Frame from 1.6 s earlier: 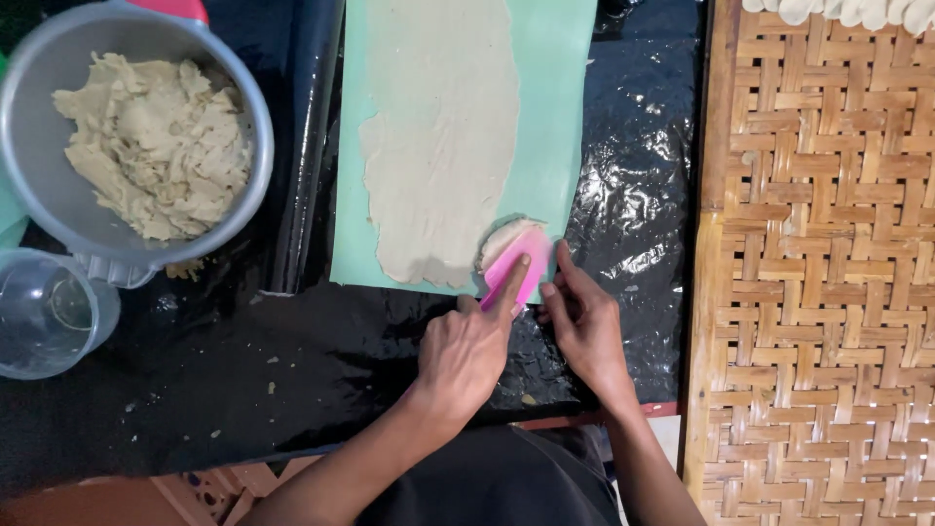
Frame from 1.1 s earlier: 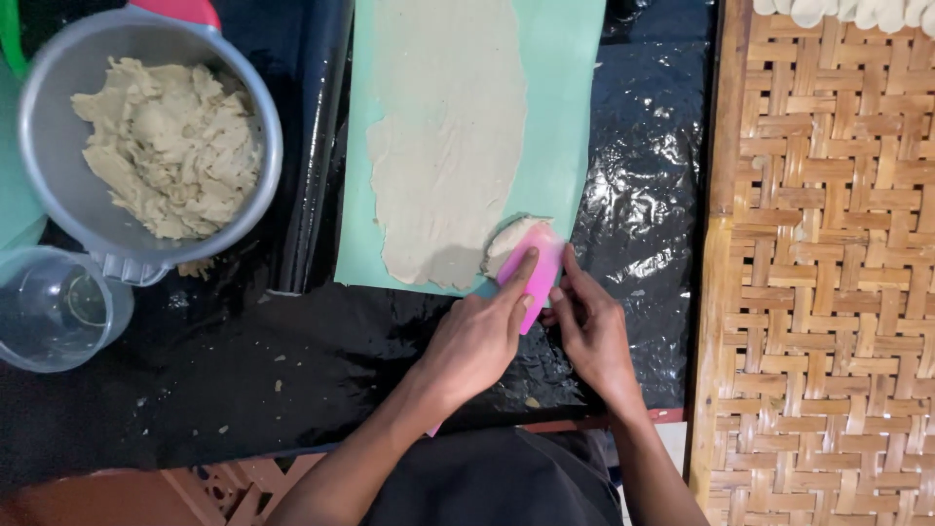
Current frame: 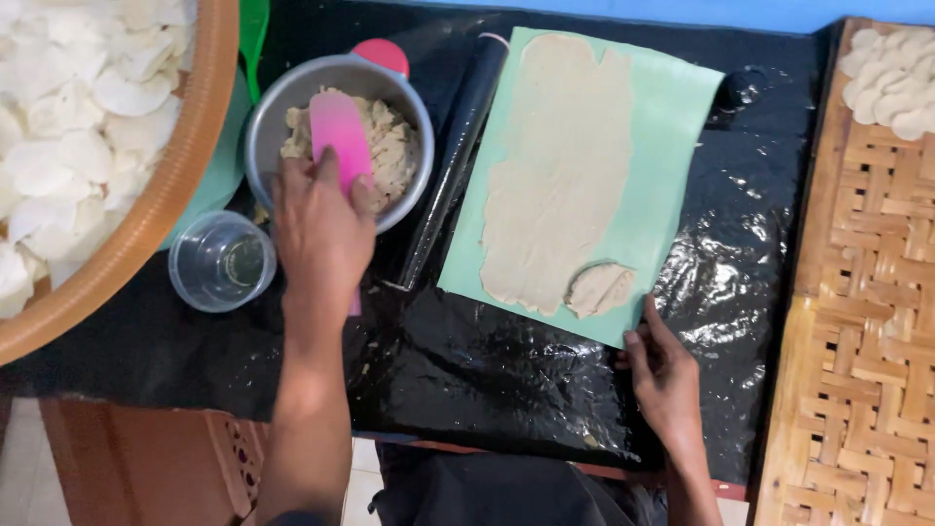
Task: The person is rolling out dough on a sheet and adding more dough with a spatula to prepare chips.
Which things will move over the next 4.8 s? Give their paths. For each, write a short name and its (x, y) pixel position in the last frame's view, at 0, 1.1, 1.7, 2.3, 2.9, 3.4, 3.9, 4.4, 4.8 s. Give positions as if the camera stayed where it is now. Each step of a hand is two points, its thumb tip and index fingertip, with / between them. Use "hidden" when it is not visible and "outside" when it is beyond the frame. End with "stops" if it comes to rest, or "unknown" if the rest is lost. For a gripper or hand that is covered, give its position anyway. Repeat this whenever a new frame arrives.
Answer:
black rolling pin: (447, 161) (550, 240) (560, 296) (569, 254) (559, 280) (561, 291) (560, 309) (573, 307) (579, 295)
left hand: (364, 185)/(328, 147) (518, 290)/(494, 241) (557, 309)/(543, 254) (586, 186)/(550, 126) (551, 302)/(553, 255) (574, 288)/(552, 228) (537, 335)/(547, 286) (558, 323)/(559, 282) (588, 272)/(561, 219)
right hand: (632, 339)/(652, 300) (631, 327)/(648, 286) (620, 289)/(644, 239) (633, 177)/(672, 135) (650, 248)/(665, 224) (627, 257)/(650, 209) (610, 325)/(652, 279) (625, 330)/(650, 278) (630, 269)/(650, 225)

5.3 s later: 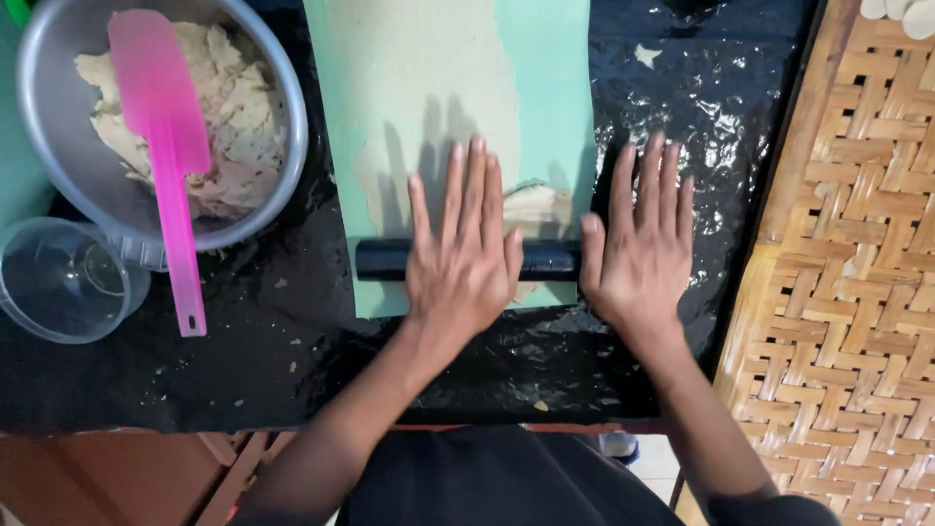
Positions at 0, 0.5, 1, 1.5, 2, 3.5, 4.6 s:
black rolling pin: (523, 260) (515, 302) (511, 287) (515, 231) (504, 300) (521, 160) (503, 210)
left hand: (523, 229)/(486, 155) (489, 324)/(497, 271) (490, 308)/(488, 258) (534, 216)/(491, 134) (471, 323)/(486, 279) (533, 74)/(501, 21) (506, 245)/(482, 158)
right hand: (587, 211)/(633, 144) (563, 322)/(601, 265) (558, 306)/(594, 243) (582, 204)/(615, 139) (579, 322)/(593, 274) (573, 71)/outside (583, 202)/(610, 138)

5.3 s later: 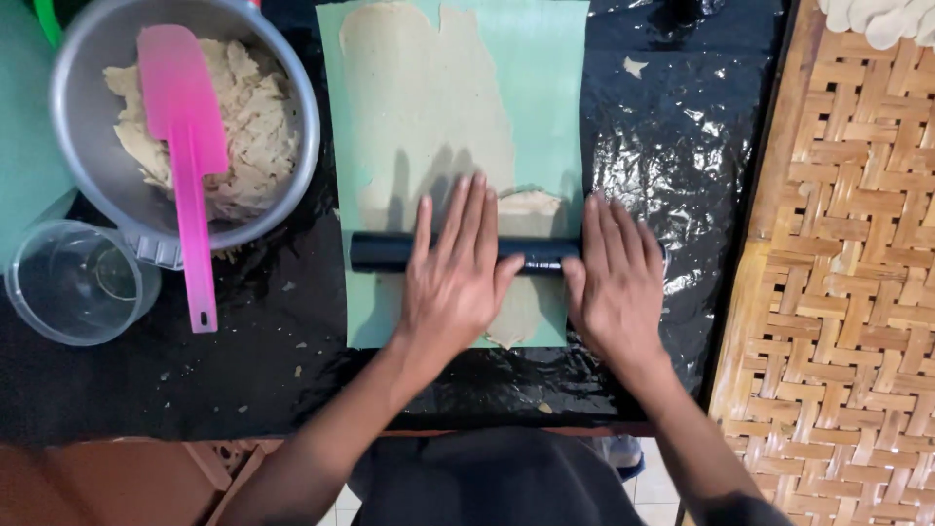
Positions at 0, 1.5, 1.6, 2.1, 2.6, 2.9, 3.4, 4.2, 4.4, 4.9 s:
black rolling pin: (507, 256) (514, 204) (517, 203) (522, 145) (520, 219) (524, 199) (534, 183) (535, 200) (540, 170) (531, 219)
left hand: (520, 257)/(486, 188) (489, 229)/(485, 169) (499, 229)/(486, 161) (507, 169)/(497, 115) (487, 236)/(498, 190) (534, 200)/(500, 124) (543, 153)/(502, 67) (539, 170)/(500, 100) (547, 115)/(504, 39) (538, 212)/(489, 144)
right hand: (570, 254)/(595, 198) (551, 223)/(576, 160) (554, 219)/(579, 155) (586, 104)/(617, 64) (584, 210)/(605, 165) (594, 159)/(611, 111) (610, 112)/(643, 69) (583, 150)/(611, 92) (592, 95)/(628, 37) (572, 187)/(602, 133)

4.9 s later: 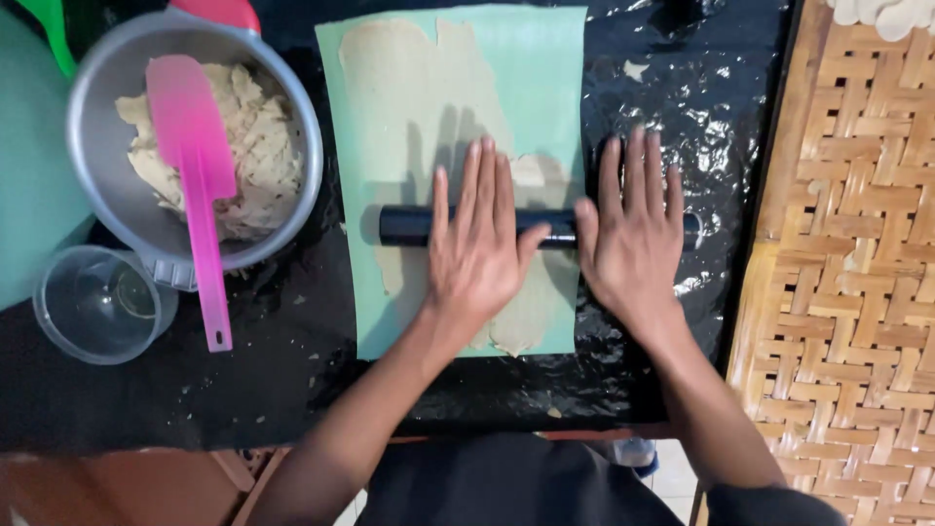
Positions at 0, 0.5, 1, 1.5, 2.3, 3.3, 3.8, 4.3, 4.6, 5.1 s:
black rolling pin: (541, 228) (546, 188) (546, 324) (525, 303) (536, 263) (559, 192) (540, 299) (546, 193) (539, 245) (566, 177)
green sheet with flattened dough: (460, 183) (467, 192) (479, 254) (482, 277) stops
left hand: (547, 221)/(496, 151) (560, 116)/(502, 36) (517, 339)/(513, 287) (501, 318)/(499, 266) (541, 245)/(509, 166) (549, 178)/(534, 132) (505, 302)/(513, 260) (552, 145)/(517, 56) (538, 237)/(500, 158) (588, 84)/outside
right hand: (582, 195)/(613, 137) (575, 78)/(612, 3) (603, 152)/(618, 86) (579, 306)/(601, 254) (593, 230)/(638, 166) (662, 66)/(696, 22) (593, 298)/(620, 259) (604, 155)/(643, 84) (584, 239)/(625, 175) (627, 111)/(670, 47)

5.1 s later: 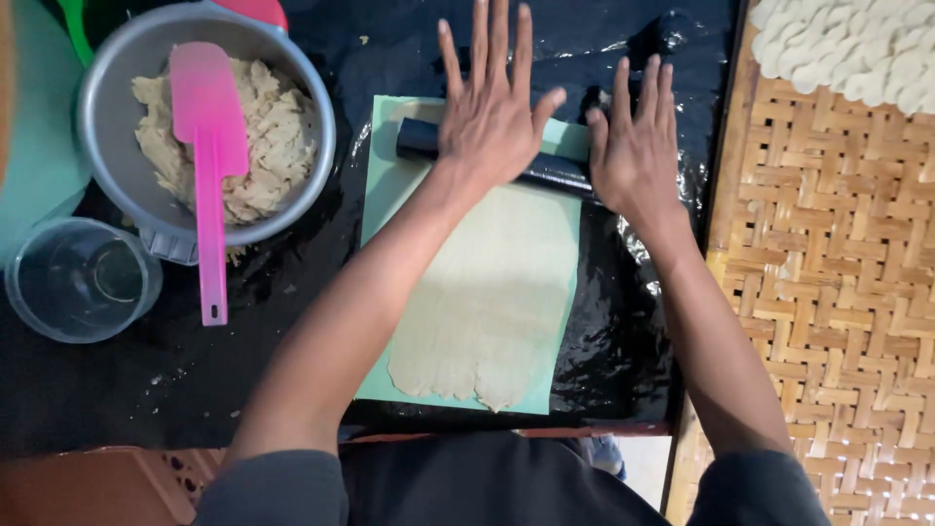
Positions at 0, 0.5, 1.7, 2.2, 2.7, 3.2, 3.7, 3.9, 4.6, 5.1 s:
pink spatula: (210, 162) (210, 162) (180, 130) (177, 157) (183, 121) (189, 87) (221, 112) (214, 105) (245, 128) (441, 227)
black rolling pin: (544, 169) (542, 161) (326, 206) stops
small lump of dough: hidden hidden hidden hidden hidden hidden hidden hidden (249, 4) (509, 170)
left hand: (561, 90)/(521, 7) (525, 186)/(521, 137) (196, 197)/(156, 180) (149, 217)/(163, 215) (210, 74)/(198, 92) (178, 122)/(178, 93) (208, 151)/(193, 97) (216, 140)/(196, 86) (238, 159)/(222, 120) (416, 266)/(412, 230)
right hand: (595, 117)/(628, 66) (684, 127)/(668, 102) (417, 152)/(417, 124) (320, 110)/(322, 59) (309, 101)/(322, 39) (300, 99)/(313, 30) (298, 100)/(315, 33) (305, 97)/(321, 30) (318, 140)/(318, 84) (620, 123)/(634, 93)

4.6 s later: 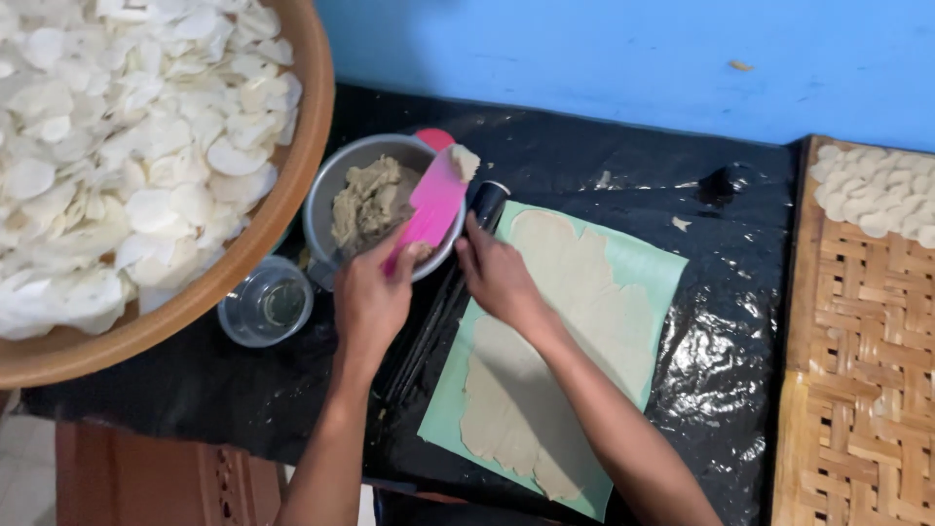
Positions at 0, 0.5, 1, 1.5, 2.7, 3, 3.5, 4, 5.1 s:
pink spatula: (424, 226) (539, 315) (589, 333) (578, 325) (624, 345) (635, 356) (587, 336) (586, 332) (460, 276)
small lump of dough: (463, 162) (608, 274) (656, 280) (665, 284) (649, 283) (649, 296) stops
left hand: (416, 245)/(412, 220) (515, 341)/(516, 314) (570, 366)/(567, 326) (567, 347)/(558, 300) (590, 386)/(623, 325) (606, 393)/(631, 334) (556, 378)/(593, 319) (550, 379)/(589, 317) (467, 306)/(452, 264)
right hand: (462, 241)/(468, 206) (690, 261)/(702, 240) (625, 313)/(694, 259) (642, 311)/(656, 291) (657, 367)/(642, 310) (665, 388)/(647, 329) (641, 365)/(630, 308) (670, 360)/(655, 310) (659, 287)/(661, 268)

